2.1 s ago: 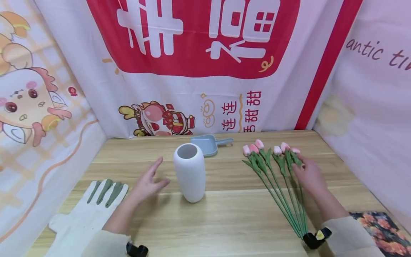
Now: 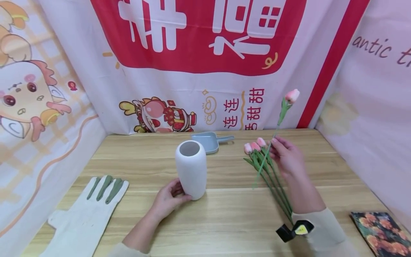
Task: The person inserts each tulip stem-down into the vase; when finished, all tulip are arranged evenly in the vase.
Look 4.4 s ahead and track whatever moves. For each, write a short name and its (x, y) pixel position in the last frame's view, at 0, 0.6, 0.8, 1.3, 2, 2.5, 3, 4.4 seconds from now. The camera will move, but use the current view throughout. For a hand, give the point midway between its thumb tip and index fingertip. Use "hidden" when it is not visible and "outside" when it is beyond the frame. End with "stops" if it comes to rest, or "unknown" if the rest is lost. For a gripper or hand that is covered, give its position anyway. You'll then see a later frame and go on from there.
pink tulip with green stem: (274, 136) (259, 118) (256, 112) (225, 111) (194, 139) stops
right hand: (268, 138) (248, 120) (239, 119) (208, 129) (192, 138) (205, 139) (262, 150) (293, 178)

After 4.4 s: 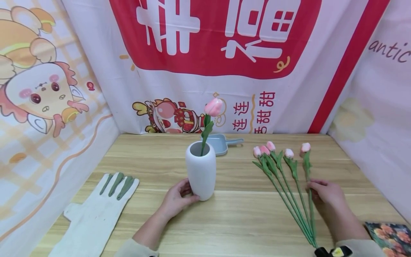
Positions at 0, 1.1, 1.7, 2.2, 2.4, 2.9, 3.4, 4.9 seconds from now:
pink tulip with green stem: (309, 180) (284, 140) (267, 122) (255, 112) (244, 112) (219, 125) (214, 135) (212, 138)
right hand: (303, 183) (275, 143) (257, 124) (238, 122) (228, 125) (210, 137) (206, 139) (283, 159)

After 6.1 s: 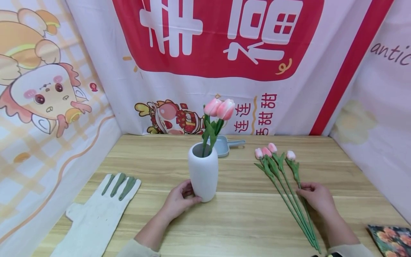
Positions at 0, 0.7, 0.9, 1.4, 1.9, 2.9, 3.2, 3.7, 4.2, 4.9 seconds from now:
pale pink-white tulip: (299, 186) (306, 173) (302, 165) (292, 149) (275, 133) (240, 130) (217, 135) (205, 141) (200, 148) (201, 148)
right hand: (295, 187) (297, 174) (296, 165) (285, 150) (268, 134) (226, 138) (210, 144) (200, 142) (201, 144) (252, 158)

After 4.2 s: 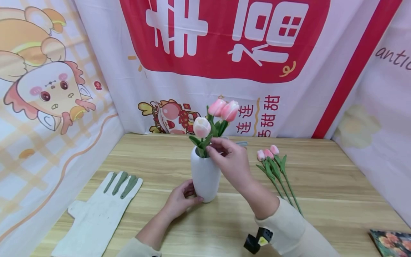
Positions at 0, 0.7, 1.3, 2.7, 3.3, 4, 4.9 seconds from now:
light pink tulip: (288, 181) (288, 181) (288, 181) (294, 175) (286, 161) (283, 149) (280, 144)
right hand: (205, 144) (255, 159) (282, 172) (290, 175) (280, 163) (272, 156) (271, 146)

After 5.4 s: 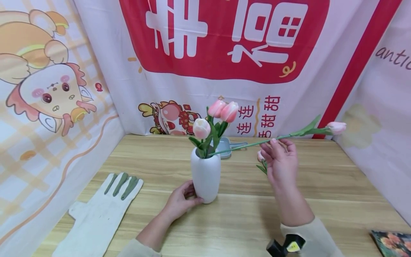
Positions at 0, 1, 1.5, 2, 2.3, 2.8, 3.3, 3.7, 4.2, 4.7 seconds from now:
light pink tulip: (283, 138) (250, 137) (216, 138) (212, 145) stops
deeper pink tulip: (282, 183) (282, 183) (282, 183) (282, 183) (282, 183) (282, 183) (282, 183) (282, 183) (284, 185) (291, 178)
right hand: (271, 137) (230, 147) (210, 148) (215, 149) (235, 151) (264, 164) (279, 178) (280, 186) (282, 187) (287, 180)

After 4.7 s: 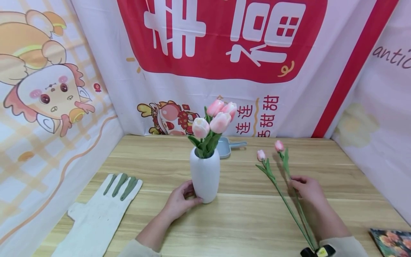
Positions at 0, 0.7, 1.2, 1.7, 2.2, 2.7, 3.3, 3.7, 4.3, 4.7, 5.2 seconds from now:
deeper pink tulip: (290, 177) (287, 163) (290, 156) (293, 150) (291, 138) (288, 134) (270, 136) (250, 133) (222, 136) (222, 140) (222, 140)
right hand: (286, 179) (282, 163) (284, 156) (286, 149) (286, 135) (275, 133) (251, 139) (234, 140) (212, 147) (217, 149) (240, 158)

